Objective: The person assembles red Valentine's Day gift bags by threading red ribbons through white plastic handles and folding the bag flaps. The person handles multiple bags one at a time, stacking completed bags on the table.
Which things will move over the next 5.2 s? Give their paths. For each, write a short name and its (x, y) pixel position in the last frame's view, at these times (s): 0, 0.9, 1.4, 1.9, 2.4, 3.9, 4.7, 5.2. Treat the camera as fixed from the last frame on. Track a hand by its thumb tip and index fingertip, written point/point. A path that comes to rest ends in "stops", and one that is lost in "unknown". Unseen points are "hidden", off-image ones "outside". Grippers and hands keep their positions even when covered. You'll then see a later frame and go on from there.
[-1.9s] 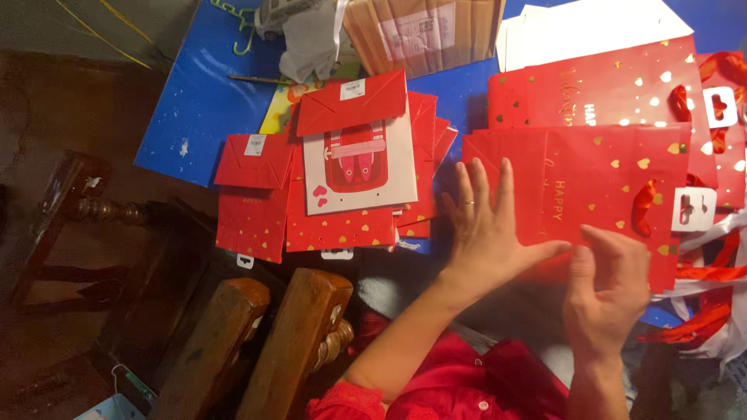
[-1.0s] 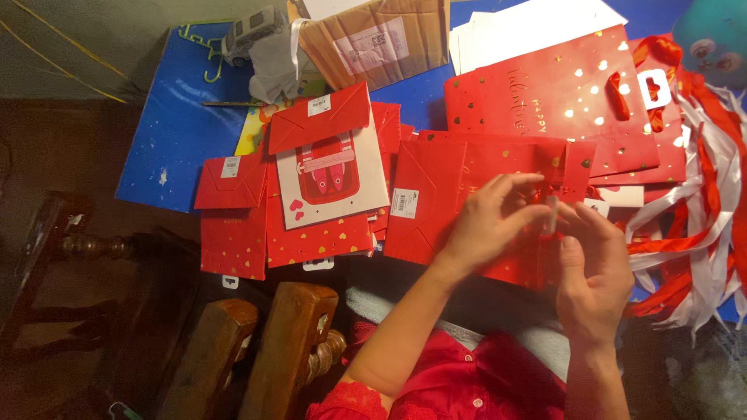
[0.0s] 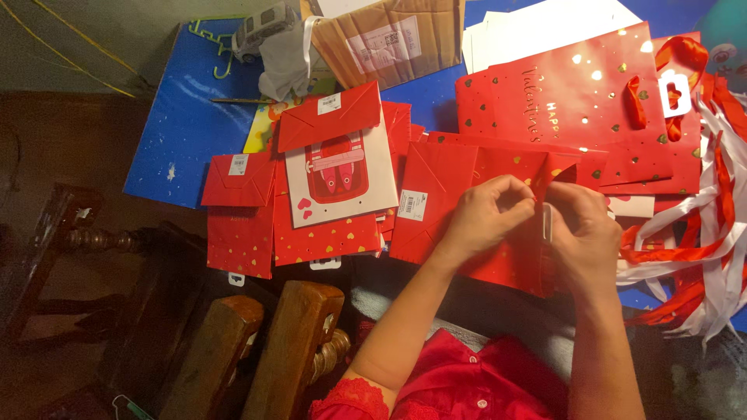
red ribbon handle: (538, 190) (521, 211) (521, 218) (519, 218) (514, 207) (496, 192) (494, 191) (503, 204)
left hand: (532, 203)/(528, 199) (511, 210)/(513, 209) (516, 208)/(518, 202) (524, 199)/(523, 201) (528, 208)/(529, 190) (520, 191)/(522, 190) (525, 196)/(527, 194) (523, 198)/(517, 194)

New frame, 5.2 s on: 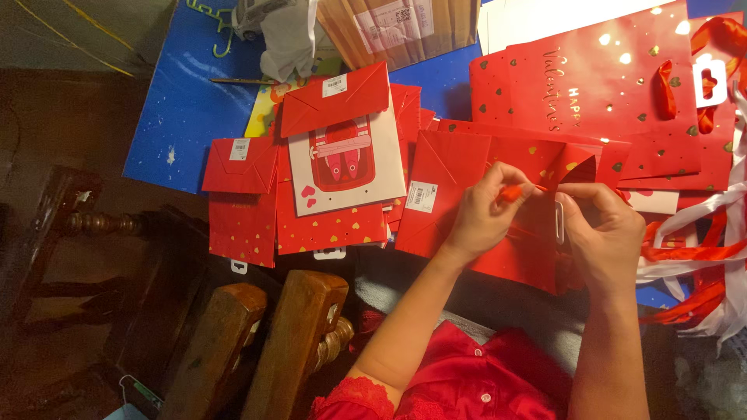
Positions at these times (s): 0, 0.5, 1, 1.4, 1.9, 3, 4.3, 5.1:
red ribbon handle: (511, 194) (511, 199) (517, 199) (515, 198) (453, 200) (434, 211) (555, 230) (543, 259)
small red gift bag: (242, 201) (242, 201) (242, 201) (242, 201) (237, 216) hidden hidden hidden
left hand: (533, 188)/(527, 184) (540, 192)/(536, 189) (543, 197)/(543, 187) (533, 193)/(533, 185) (385, 129)/(376, 115) (556, 260)/(543, 176) (547, 233)/(525, 227) (554, 243)/(524, 229)
right hand: (561, 195)/(562, 190) (561, 195)/(565, 188) (561, 194)/(563, 190) (562, 194)/(565, 189) (558, 197)/(564, 188) (554, 261)/(550, 221) (584, 222)/(582, 224) (546, 242)/(550, 232)

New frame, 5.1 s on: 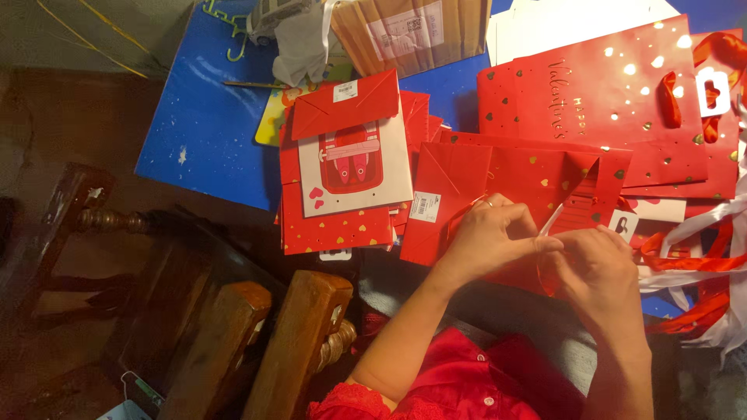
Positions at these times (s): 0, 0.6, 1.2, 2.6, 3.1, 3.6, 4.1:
red ribbon handle: (546, 266) (457, 218) (426, 244) (519, 241) (525, 238) (525, 238) (532, 238)
left hand: (557, 251)/(528, 236) (544, 264)/(538, 247) (543, 266)/(536, 253) (544, 256)/(539, 244) (542, 253)/(542, 240) stops
right hand: (550, 250)/(554, 239) (563, 244)/(574, 240) (568, 262)/(569, 233) (586, 251)/(587, 227) (593, 244)/(603, 242) (574, 258)/(572, 230) (577, 252)/(582, 233)

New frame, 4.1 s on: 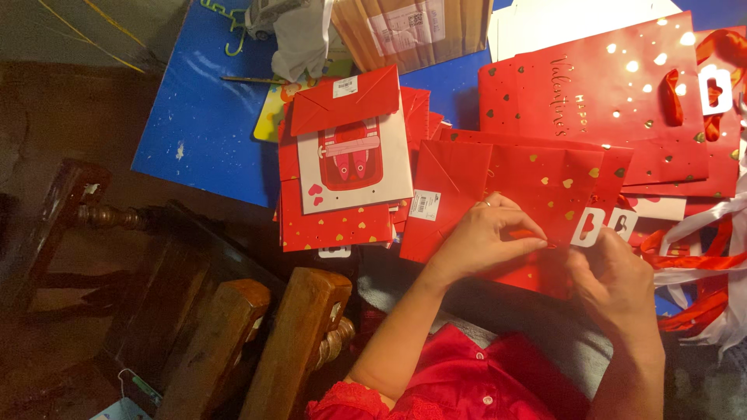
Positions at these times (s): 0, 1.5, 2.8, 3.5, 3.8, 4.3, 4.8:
red ribbon handle: (531, 236) (557, 252) (547, 250) (552, 251) (568, 252) (606, 251) (733, 273)
left hand: (540, 248)/(540, 236) (559, 277)/(542, 240) (549, 253)/(546, 244) (552, 256)/(547, 248) (554, 256)/(548, 252) (557, 258)/(546, 246) (553, 248)/(542, 241)
right hand: (576, 250)/(581, 231) (607, 236)/(614, 244) (587, 250)/(592, 239) (583, 250)/(591, 250) (582, 251)/(591, 248) (603, 235)/(614, 246) outside/(716, 275)

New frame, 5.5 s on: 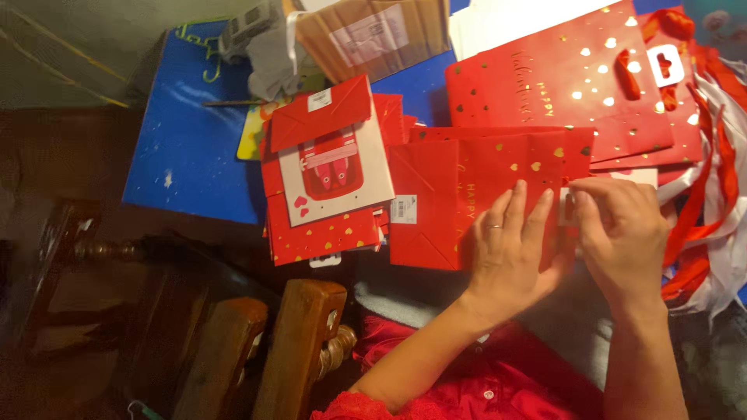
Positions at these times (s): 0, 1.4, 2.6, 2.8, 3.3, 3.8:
red Valentine's gift bag with gold hearts: (476, 204) (477, 194) (492, 236) (478, 201) (485, 215) (524, 223)
white cardboard insert: hidden hidden (653, 58) (606, 0) (485, 38) (485, 38)
left hand: (561, 254)/(544, 190) (384, 144)/(400, 125) (450, 283)/(464, 285) (482, 283)/(495, 281) (435, 205)/(378, 163) (472, 211)/(460, 172)
right hand: (585, 193)/(583, 187) (426, 164)/(412, 149) (672, 83)/(677, 87) (637, 12)/(625, 22) (559, 140)/(560, 79) (610, 195)/(610, 164)

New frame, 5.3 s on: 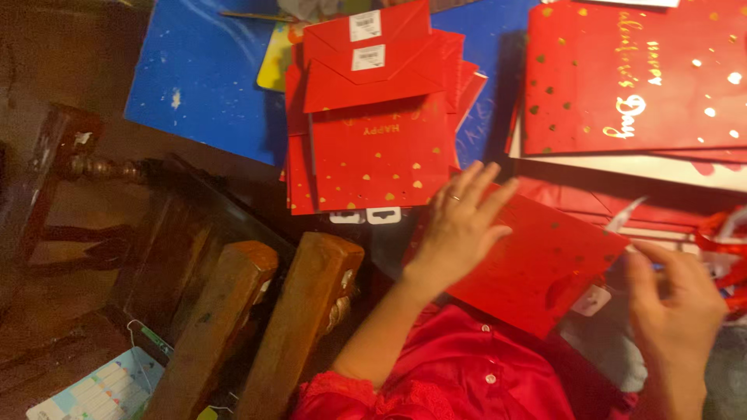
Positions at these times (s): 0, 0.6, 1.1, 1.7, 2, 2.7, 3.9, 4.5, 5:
red Valentine's gift bag with gold hearts: (519, 251) (519, 255) (530, 258) (539, 208) (529, 205) (526, 208) (522, 207) stops
red ribbon handle: (563, 289) (563, 289) (563, 289) (576, 249) (582, 231) (575, 229) (581, 237) (559, 229) (564, 238)
left hand: (508, 230)/(511, 179) (498, 208)/(487, 160) (543, 246)/(555, 225) (607, 237)/(593, 210) (600, 220)/(590, 218) (556, 236)/(550, 234) (585, 253)/(569, 216) (551, 217)/(546, 213) (578, 230)/(571, 222)
right hand: (634, 258)/(640, 252) (593, 262)/(617, 227) (636, 244)/(654, 233) (640, 219)/(648, 214) (624, 229)/(648, 216) (608, 244)/(605, 217) (597, 222)/(589, 213) (598, 227)/(591, 222) (598, 229)/(594, 223)

